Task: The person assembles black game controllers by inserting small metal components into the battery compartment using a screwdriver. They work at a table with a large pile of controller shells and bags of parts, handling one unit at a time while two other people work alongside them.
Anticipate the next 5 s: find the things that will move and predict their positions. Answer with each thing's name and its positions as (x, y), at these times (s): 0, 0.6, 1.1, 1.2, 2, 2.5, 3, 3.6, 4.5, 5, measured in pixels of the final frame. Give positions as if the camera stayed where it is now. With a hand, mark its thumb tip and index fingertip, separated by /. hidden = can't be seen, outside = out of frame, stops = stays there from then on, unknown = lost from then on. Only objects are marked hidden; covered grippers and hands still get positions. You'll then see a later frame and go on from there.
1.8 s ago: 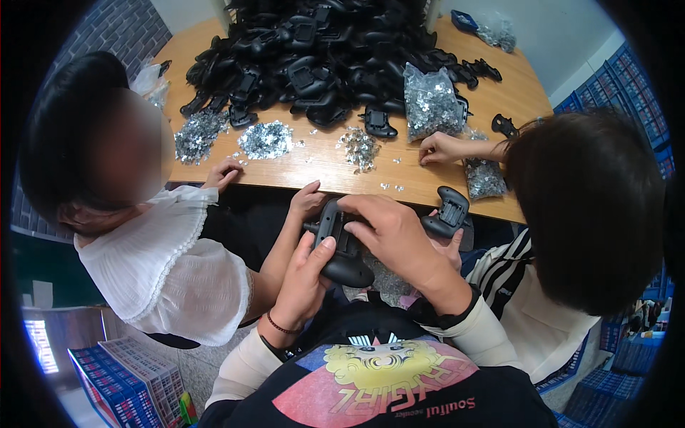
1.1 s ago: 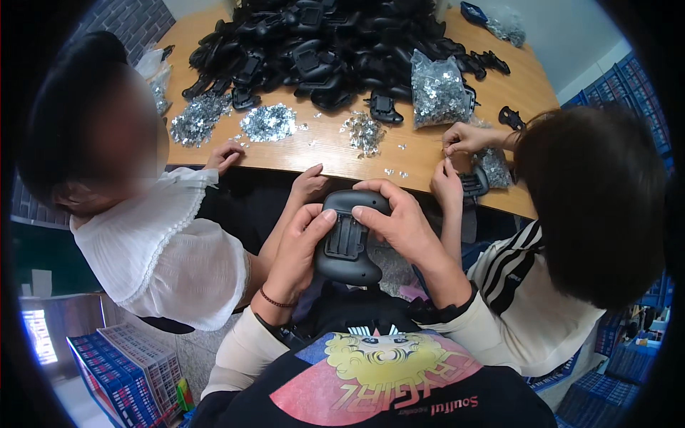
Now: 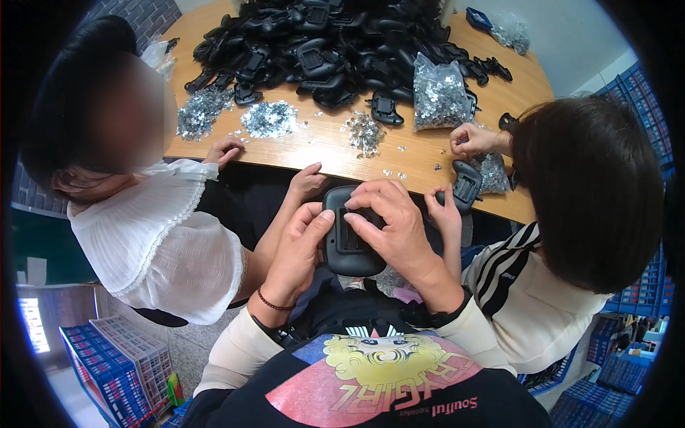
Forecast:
black game controller shell: (351, 231) (357, 219) (358, 220) (357, 220) (339, 216) (340, 220) (340, 223) (342, 218) (316, 210) (312, 211)
left hand: (326, 212)/(334, 210) (324, 217)/(332, 207) (334, 221)/(335, 205) (335, 218)/(335, 199) (317, 214)/(321, 201) (317, 208)/(319, 190) (326, 217)/(324, 195) (335, 220)/(336, 191) (301, 205)/(310, 174) (297, 199)/(307, 180)
right hand: (354, 219)/(359, 207) (370, 217)/(375, 201) (365, 217)/(368, 201) (363, 216)/(366, 201) (345, 218)/(339, 195) (353, 203)/(357, 171) (342, 212)/(357, 174) (345, 214)/(361, 172) (329, 211)/(322, 199) (325, 215)/(313, 200)

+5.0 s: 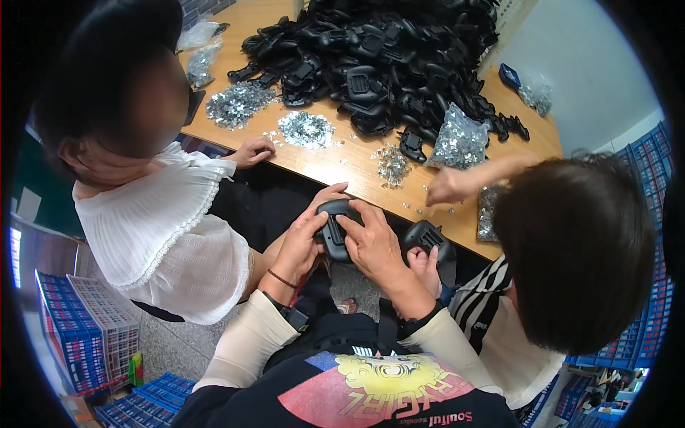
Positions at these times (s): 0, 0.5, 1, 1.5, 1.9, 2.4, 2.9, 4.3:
black game controller shell: (338, 229) (335, 223) (329, 221) (328, 221) (330, 222) (333, 222) (330, 211) (331, 214)
left hand: (328, 215)/(339, 199) (323, 210)/(337, 192) (316, 206)/(331, 192) (316, 206)/(329, 196) (316, 206)/(327, 195) (311, 208)/(320, 199) (315, 197)/(321, 189) (318, 203)/(321, 196)
right hand: (351, 236)/(343, 219) (343, 230)/(334, 213) (340, 229)/(328, 214) (339, 230)/(327, 214) (344, 227)/(334, 210) (348, 213)/(354, 193) (343, 206)/(353, 184) (337, 216)/(354, 188)

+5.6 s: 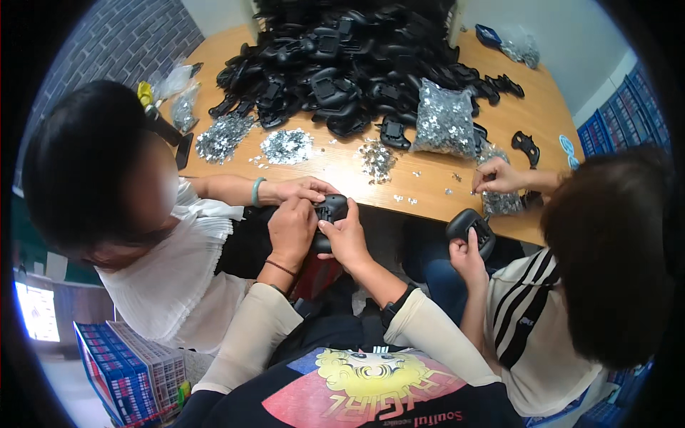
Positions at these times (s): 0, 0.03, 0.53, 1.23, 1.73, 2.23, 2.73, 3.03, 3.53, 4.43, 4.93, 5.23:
black game controller shell: (329, 221) (331, 221) (364, 266) (373, 233) stops
left hand: (313, 211)/(311, 209) (313, 209)/(311, 207) (361, 196)/(357, 195) (353, 190)/(357, 187) (350, 218)/(346, 215) (358, 225)/(362, 225) stops
right hand: (321, 224)/(350, 201) (322, 224)/(351, 201) (366, 266)/(384, 245) (377, 237)/(398, 219) (373, 236)/(397, 216) (387, 223)/(397, 210) (373, 185)/(373, 183) (379, 176)/(380, 176) (387, 196)/(388, 197) (382, 201)/(383, 198) (384, 196)/(385, 190) (379, 229)/(380, 213)

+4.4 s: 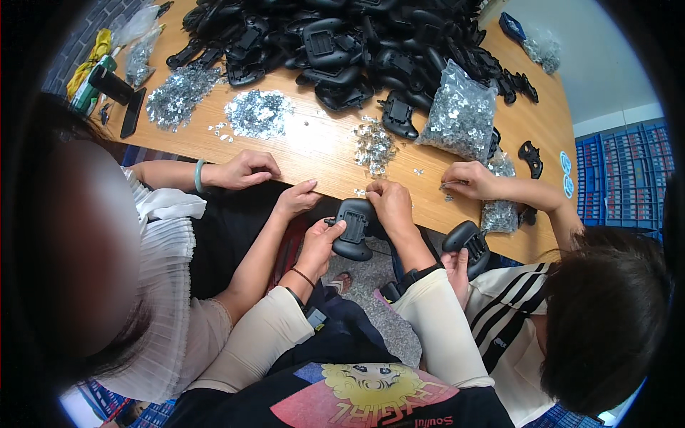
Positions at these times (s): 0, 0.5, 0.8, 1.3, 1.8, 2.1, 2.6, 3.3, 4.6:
black game controller shell: (354, 228) (354, 228) (354, 228) (353, 227) (354, 227) (355, 229) (356, 227) (355, 229) (359, 253)
left hand: (343, 223)/(345, 223) (341, 224)/(345, 224) (343, 221)/(344, 223) (343, 220)/(343, 221) (343, 219)/(344, 221) (342, 221)/(342, 223) (343, 221)/(341, 220) (341, 222)/(344, 222) (346, 255)/(356, 248)
right hand: (371, 194)/(372, 189) (377, 192)/(377, 183) (366, 231)/(369, 212) (367, 245)/(370, 227) (365, 234)/(367, 214) (372, 230)/(372, 216) (370, 202)/(371, 194) (386, 211)/(388, 207) (389, 212)/(392, 214)

